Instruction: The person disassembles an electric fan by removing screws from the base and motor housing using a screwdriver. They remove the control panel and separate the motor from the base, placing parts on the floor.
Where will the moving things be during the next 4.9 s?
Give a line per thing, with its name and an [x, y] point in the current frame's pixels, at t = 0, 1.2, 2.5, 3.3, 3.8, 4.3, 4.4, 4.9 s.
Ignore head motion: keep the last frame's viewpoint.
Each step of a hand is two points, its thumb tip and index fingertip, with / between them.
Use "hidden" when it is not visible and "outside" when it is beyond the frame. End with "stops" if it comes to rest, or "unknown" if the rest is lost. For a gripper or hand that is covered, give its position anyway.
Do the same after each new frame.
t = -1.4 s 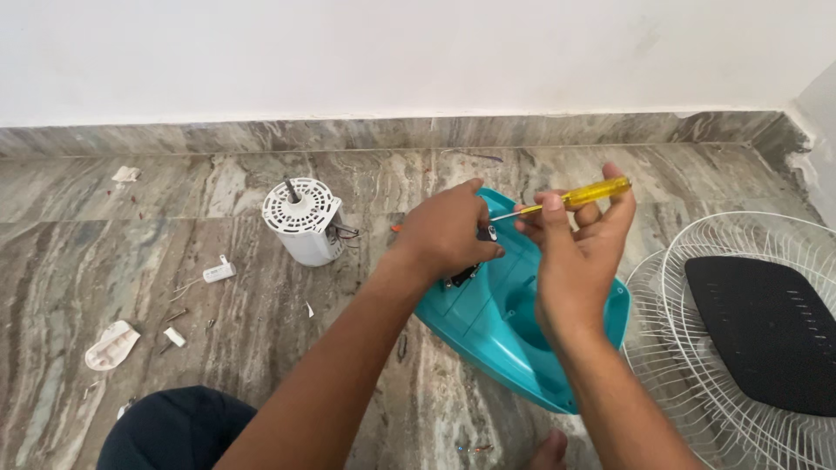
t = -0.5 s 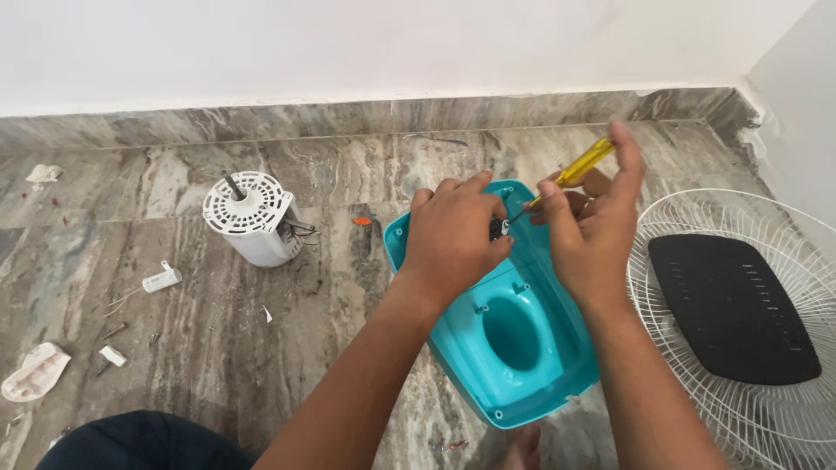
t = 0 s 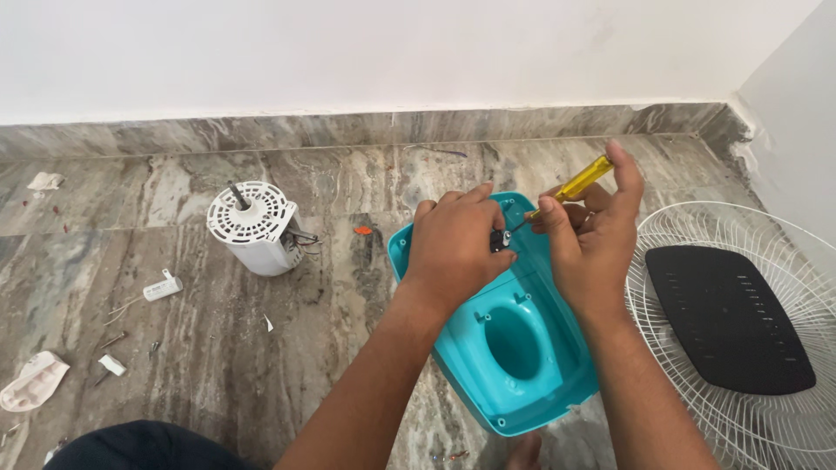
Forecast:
yellow-handled screwdriver: [570, 191] [552, 192] [547, 198] [544, 200] stops
right hand: [548, 200]/[613, 146] [531, 206]/[580, 149] [523, 215]/[577, 161] [520, 211]/[575, 164] [524, 207]/[572, 148] [528, 212]/[567, 153] [528, 211]/[567, 150] [515, 214]/[568, 150]

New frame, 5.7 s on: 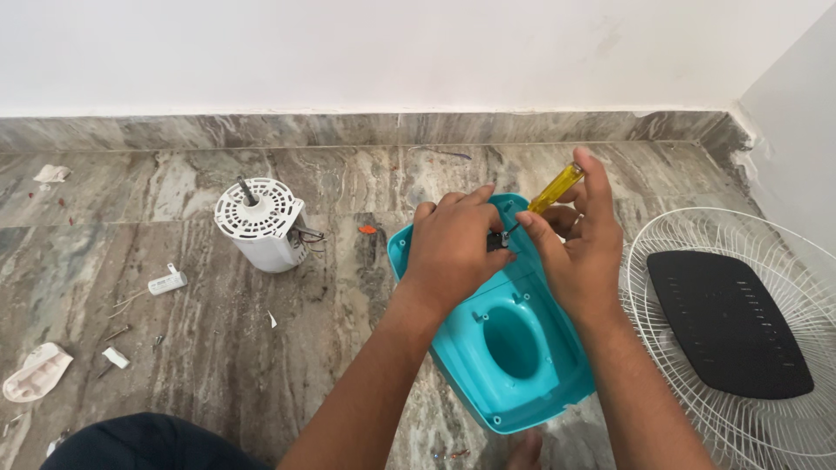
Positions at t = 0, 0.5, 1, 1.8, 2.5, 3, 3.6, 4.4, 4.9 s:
right hand: [524, 216]/[580, 148] [537, 207]/[599, 141] [531, 210]/[582, 149] [526, 215]/[581, 153] [531, 214]/[579, 155] [527, 215]/[577, 156] [524, 218]/[580, 153] stops

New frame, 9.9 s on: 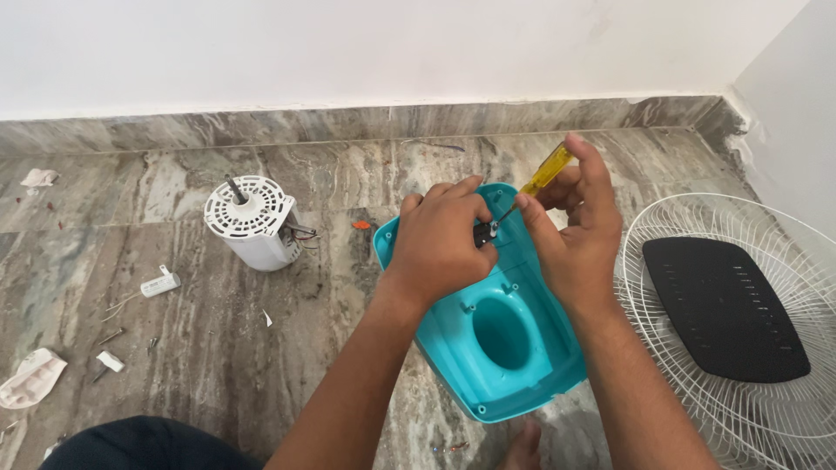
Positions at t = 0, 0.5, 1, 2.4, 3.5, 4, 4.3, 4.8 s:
right hand: [519, 199]/[569, 135] [519, 199]/[571, 133] [521, 200]/[571, 135] [527, 198]/[580, 137] [525, 200]/[575, 139] [530, 200]/[578, 141] [528, 197]/[579, 148] [529, 195]/[585, 140]

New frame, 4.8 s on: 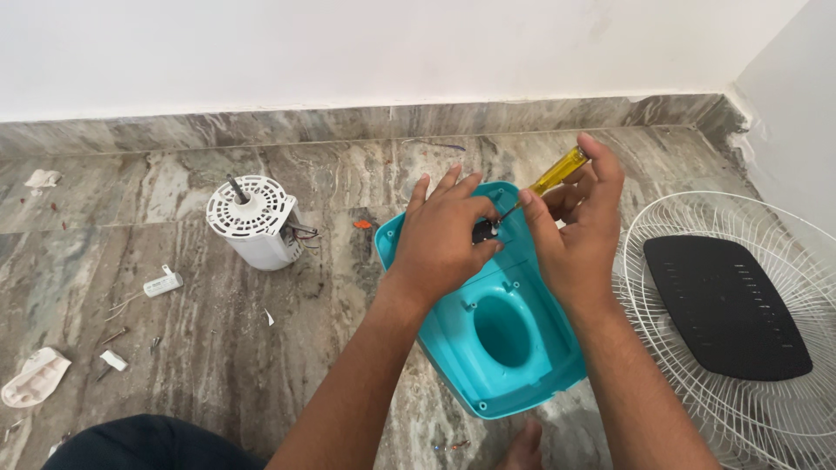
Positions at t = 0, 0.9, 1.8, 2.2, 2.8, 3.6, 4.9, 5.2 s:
yellow-handled screwdriver: [550, 179] [555, 179] [574, 187] [542, 201] [519, 219] [522, 213] [571, 186] [572, 184]
left hand: [500, 249]/[495, 221] [499, 249]/[495, 222] [498, 248]/[494, 222] [498, 248]/[494, 222] [492, 243]/[494, 221] [494, 244]/[492, 223] [550, 318]/[541, 308] [547, 301]/[543, 304]
right hand: [528, 192]/[584, 137] [537, 197]/[592, 138] [561, 196]/[613, 144] [537, 216]/[569, 144] [509, 232]/[521, 156] [513, 230]/[521, 160] [555, 181]/[558, 156] [556, 183]/[556, 156]

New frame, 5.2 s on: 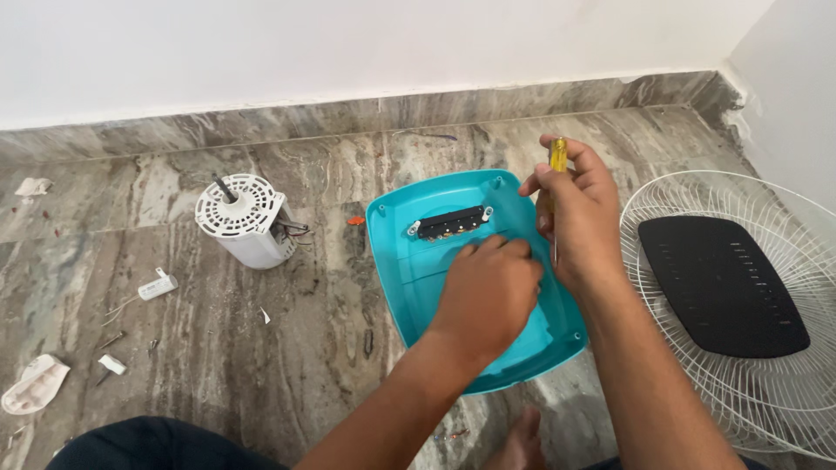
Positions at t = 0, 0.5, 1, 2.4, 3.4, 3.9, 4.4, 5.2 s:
yellow-handled screwdriver: [558, 167] [534, 181] [511, 184] [430, 264] [320, 345] [267, 317] [224, 297] [215, 310]
teal plastic fan base: [474, 278] [482, 284] [471, 284] [435, 276] [445, 285] stops
left hand: [535, 287]/[531, 290] [432, 189]/[432, 189] [412, 183]/[398, 214] [363, 263]/[365, 265] [263, 337]/[279, 349] [227, 320]/[245, 321] [184, 326]/[187, 325] [203, 321]/[196, 316]
right hand: [542, 167]/[542, 140] [512, 182]/[517, 148] [492, 189]/[497, 152] [418, 274]/[406, 241] [296, 359]/[297, 335] [238, 315]/[240, 312] [208, 313]/[209, 310] [200, 323]/[202, 319]

